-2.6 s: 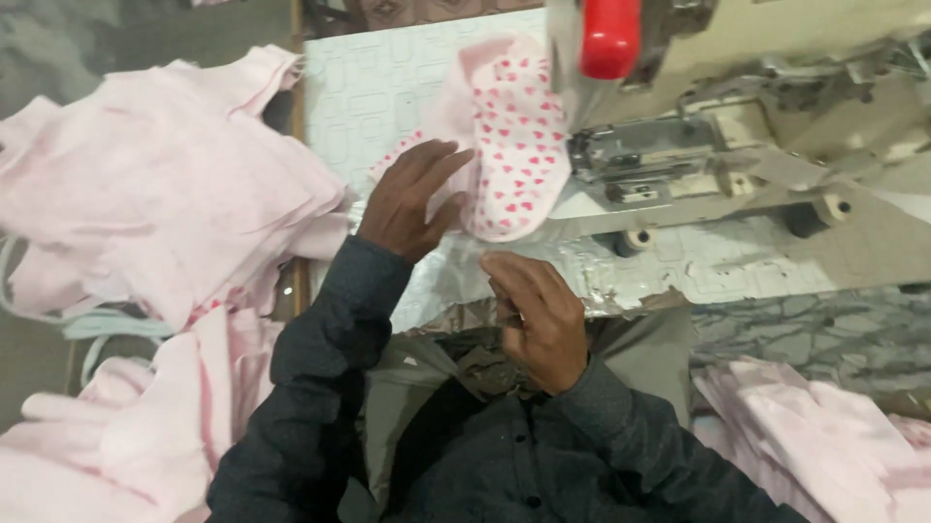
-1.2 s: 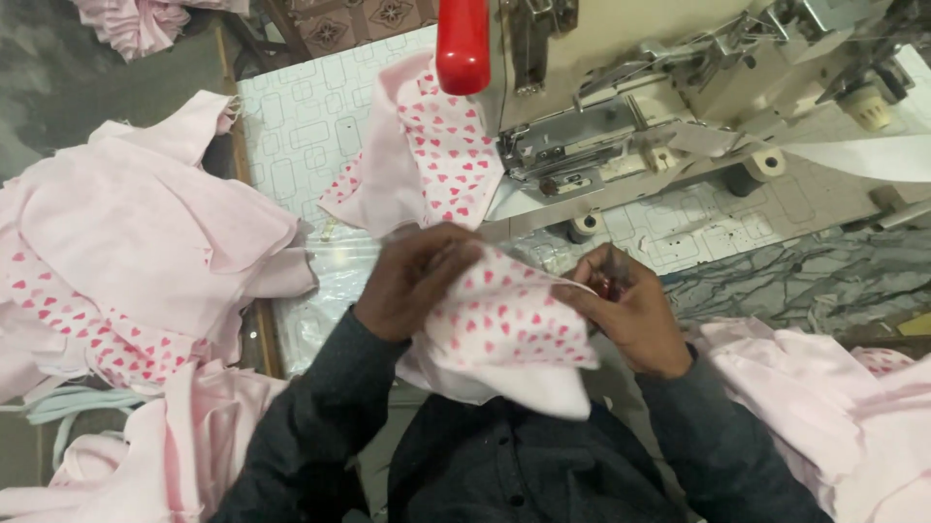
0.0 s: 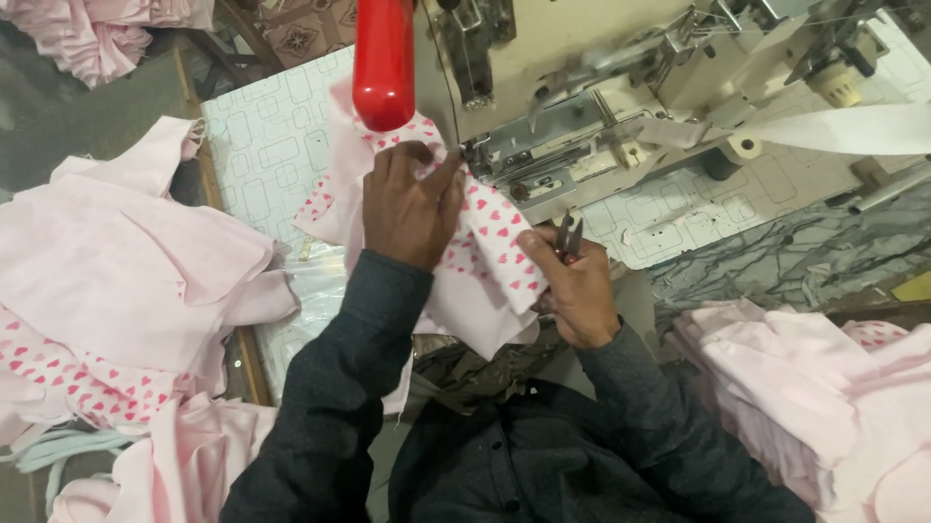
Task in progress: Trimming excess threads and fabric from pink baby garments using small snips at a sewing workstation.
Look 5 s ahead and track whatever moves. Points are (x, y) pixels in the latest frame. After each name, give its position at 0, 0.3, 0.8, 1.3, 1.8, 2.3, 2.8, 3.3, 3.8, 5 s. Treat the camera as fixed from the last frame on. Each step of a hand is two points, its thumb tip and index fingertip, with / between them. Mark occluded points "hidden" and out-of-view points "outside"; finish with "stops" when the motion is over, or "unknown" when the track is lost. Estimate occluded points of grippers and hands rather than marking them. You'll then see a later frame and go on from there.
red-handled thread snips: (567, 241) (550, 232) (464, 293) (485, 293) (553, 253) (559, 246) (555, 247) (607, 296) (571, 330) (543, 316)
pink heart-print baby garment: (349, 167) (316, 211) (346, 147) (346, 147) (346, 147) (339, 175) (328, 137) (335, 161) (335, 161) (311, 130)
pink heart-print baby garment: (480, 269) (441, 238) (431, 231) (423, 240) (439, 267) (428, 251) (430, 239) (444, 236) (451, 232) (413, 242)
left hand: (458, 174)/(455, 163) (415, 125)/(411, 118) (443, 214)/(475, 187) (468, 271)/(493, 191) (472, 265)/(458, 181) (339, 130)/(372, 108) (289, 206)/(307, 163) (509, 325)/(499, 338) (509, 328)/(502, 343) (273, 211)/(268, 192)
right hand: (519, 235)/(520, 232) (506, 234)/(508, 228) (410, 292)/(422, 298) (440, 299)/(453, 311) (503, 257)/(497, 241) (506, 261)/(507, 234) (506, 259)/(514, 236) (561, 302)/(568, 286) (551, 302)/(540, 274) (510, 306)/(512, 290)

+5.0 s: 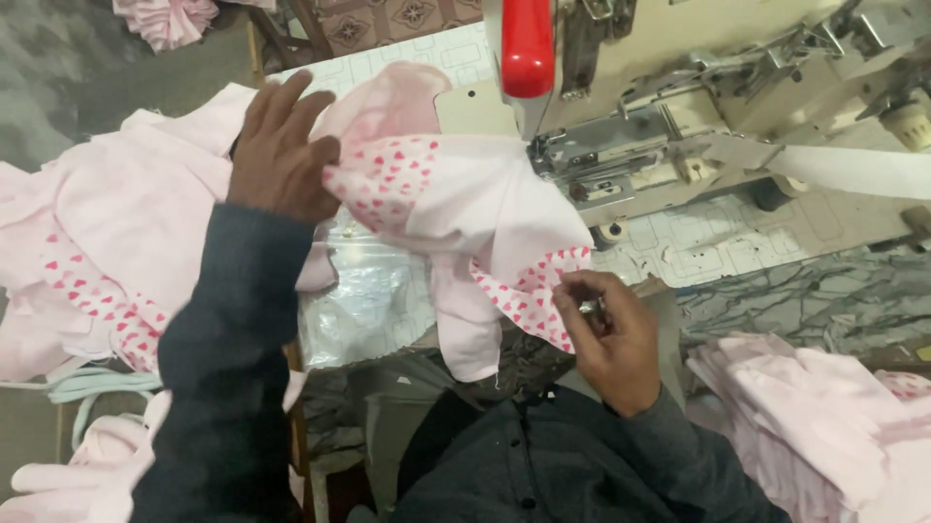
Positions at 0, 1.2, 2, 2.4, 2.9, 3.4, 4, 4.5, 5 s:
red-handled thread snips: (594, 312) (457, 374) (420, 375) (420, 365) (410, 340) (397, 348) (277, 242) (178, 198) outside
pink heart-print baby garment: (381, 109) (312, 277) (303, 295) (298, 296) (287, 291) (272, 301) (286, 302) (201, 464) outside
pink heart-print baby garment: (473, 225) (458, 257) stops
left hand: (336, 181)/(336, 162) (388, 357)/(385, 351) (393, 366)/(389, 354) (389, 366)/(383, 356) (376, 347)/(368, 337) (389, 366)/(381, 364) (291, 298)/(321, 312) (132, 497)/(126, 488) outside
right hand: (562, 298)/(565, 283) (447, 369)/(427, 339) (413, 348)/(398, 363) (416, 355)/(407, 363) (397, 359)/(397, 326) (394, 357)/(391, 336) (296, 256)/(299, 261) (207, 210)/(228, 220) (14, 516)/outside

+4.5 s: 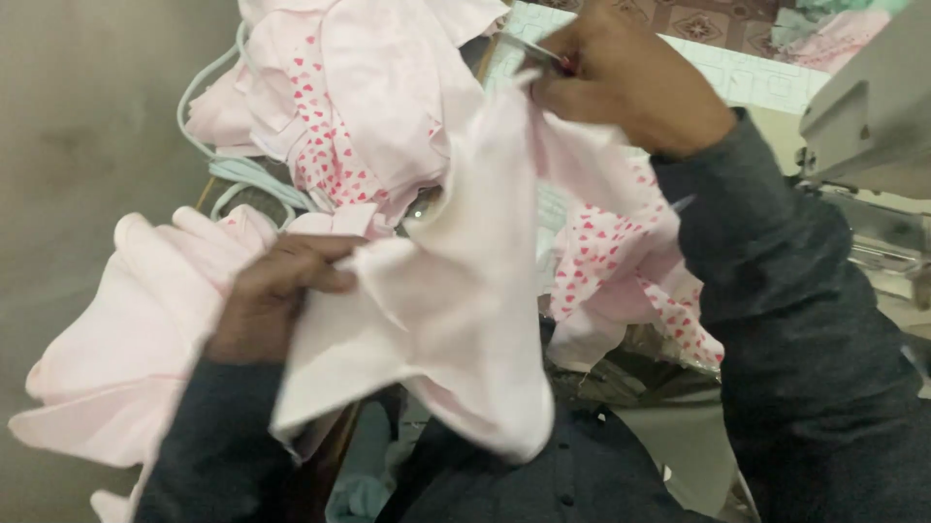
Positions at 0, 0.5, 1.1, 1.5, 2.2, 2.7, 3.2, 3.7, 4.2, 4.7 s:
red-handled thread snips: (541, 55) (247, 271) (617, 391) (886, 367) (795, 358) (810, 351) (741, 306) (837, 313) (840, 311) hidden
pink heart-print baby garment: (451, 283) (10, 349) (585, 259) stops
pink heart-print baby garment: (626, 276) (626, 276) (779, 257) (792, 235) (885, 272) outside outside outside outside (788, 218)
left hand: (342, 278)/(346, 268) outside/(97, 503) (592, 344)/(620, 339) (646, 269)/(648, 264) (525, 322)/(562, 333) (575, 252)/(606, 269) (556, 235)/(606, 255) (711, 358)/(734, 367) (785, 303)/(789, 304) (615, 332)/(597, 309)
right hand: (553, 79)/(562, 97) (249, 237)/(196, 257) (641, 411)/(614, 393) (850, 329)/(834, 320) (732, 344)/(739, 330) (745, 330)/(748, 334) (726, 278)/(715, 287) (784, 274)/(787, 280) (776, 268)/(799, 298) (815, 247)/(847, 275)

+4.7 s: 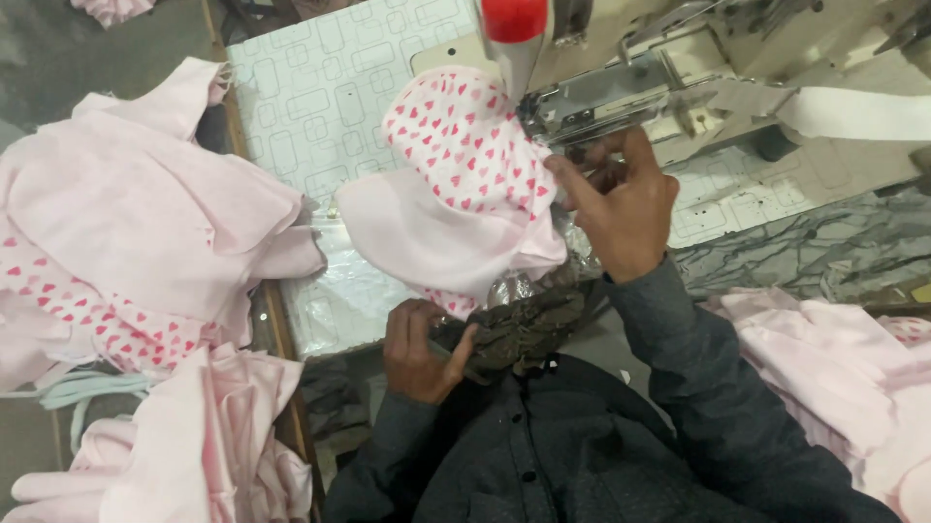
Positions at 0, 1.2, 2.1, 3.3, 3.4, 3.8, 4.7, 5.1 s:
red-handled thread snips: hidden (551, 251) (632, 212) (670, 212) (655, 212) (608, 206) (620, 193) (634, 180)
pink heart-print baby garment: (451, 196) (484, 205) (507, 214) (492, 199) (486, 181) (467, 139) stops
left hand: (471, 321)/(441, 313) (517, 259)/(531, 251) (479, 123)/(496, 102) (518, 220)/(495, 190) (506, 172)/(459, 142) (420, 120)/(377, 63) (530, 236)/(541, 149) (548, 209)/(533, 161)
right hand: (556, 156)/(597, 162) (503, 260)/(510, 269) (577, 234)/(581, 216) (605, 216)/(605, 208) (595, 215)/(595, 207) (564, 199)/(563, 192) (557, 202)/(584, 195) (569, 176)/(600, 191)

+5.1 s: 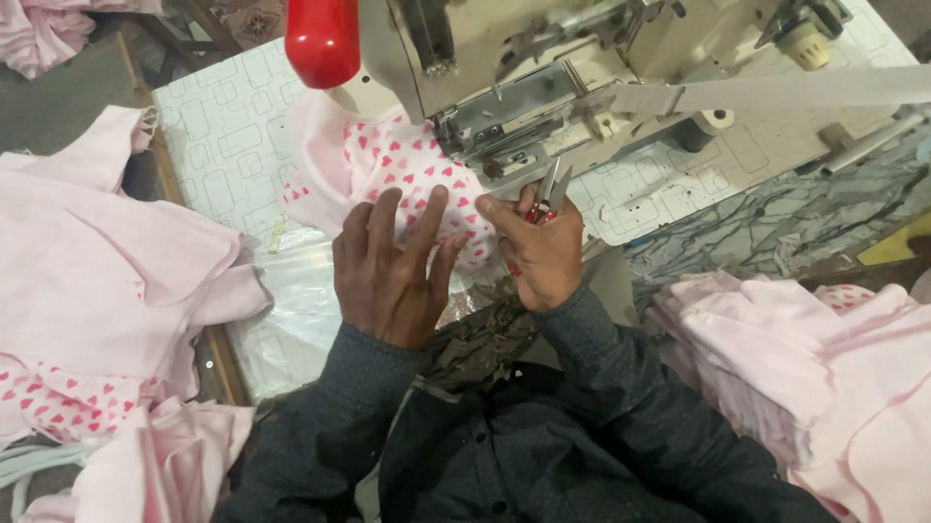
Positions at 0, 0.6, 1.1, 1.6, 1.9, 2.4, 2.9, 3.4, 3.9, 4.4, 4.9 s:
red-handled thread snips: (547, 196) (506, 243) (426, 319) (367, 295) (542, 212) (527, 201) (507, 261) (540, 231) (537, 217) (507, 235) (465, 256)
pink heart-print baby garment: (378, 174) (373, 160) (335, 137) stops
pink heart-print baby garment: (102, 283) (102, 283) (7, 299) outside (314, 399) (446, 332) (328, 301) (390, 253) (402, 242) (372, 209) (376, 212)
left hand: (461, 235)/(439, 191) (388, 160)/(367, 130) (100, 285)/(112, 225) (348, 286)/(319, 283) (315, 276)/(307, 269) (440, 272)/(422, 260) (361, 129)/(332, 129) (442, 188)/(436, 165) (428, 154)/(427, 137) (408, 169)/(413, 148) (437, 262)/(464, 168)
right hand: (484, 199)/(517, 210) (440, 237)/(469, 252) (398, 325)/(399, 343) (318, 341)/(319, 242) (463, 249)/(482, 222) (460, 216)/(467, 204) (462, 293)/(475, 277) (500, 237)/(495, 237) (484, 217)/(488, 211) (464, 241)/(469, 239) (419, 259)/(432, 273)

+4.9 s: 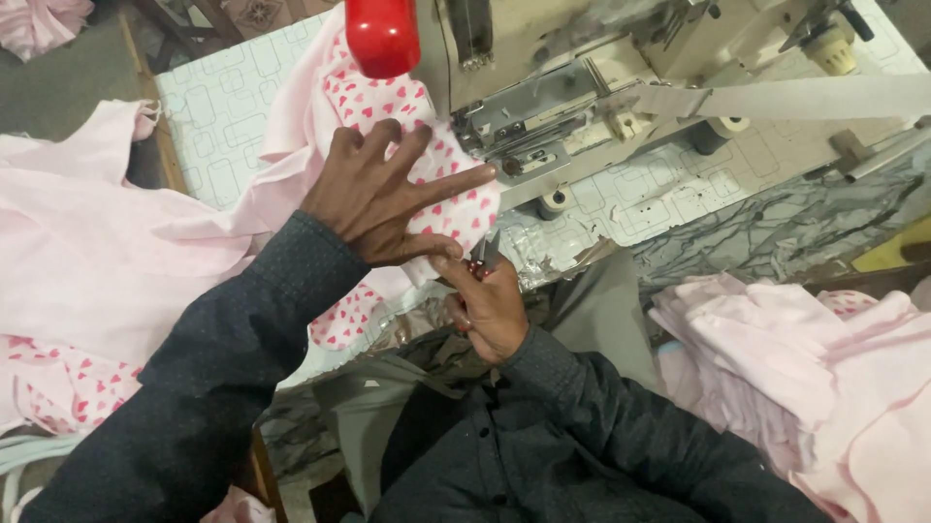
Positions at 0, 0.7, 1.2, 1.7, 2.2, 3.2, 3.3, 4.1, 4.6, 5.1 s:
red-handled thread snips: (483, 256) (554, 208) (556, 210) (520, 248) (379, 270) (325, 287) (326, 288) (332, 311) (317, 308) (188, 287)
pink heart-print baby garment: (335, 94) (362, 86) (236, 209) (198, 283) (174, 291) (175, 296) (174, 296) (182, 283) (177, 297) (228, 316)
pink heart-print baby garment: (407, 211) (401, 244) (427, 250) (417, 268) (413, 272) (398, 283) (398, 283) (402, 267) stops
left hand: (456, 262)/(489, 166) (310, 100)/(390, 30) (323, 308)/(295, 307) (368, 283)/(338, 266) (315, 328)/(337, 312) (320, 319)/(337, 313) (322, 315)/(336, 312) (315, 334)/(304, 310) (327, 349)/(318, 332) (296, 371)/(343, 375)
right hand: (437, 257)/(450, 272) (499, 205)/(527, 212) (507, 211)/(532, 211) (502, 264)/(491, 214) (410, 252)/(370, 263) (341, 279)/(343, 277) (345, 275)/(340, 279) (331, 337)/(322, 302) (330, 334)/(322, 297) (215, 266)/(224, 269)

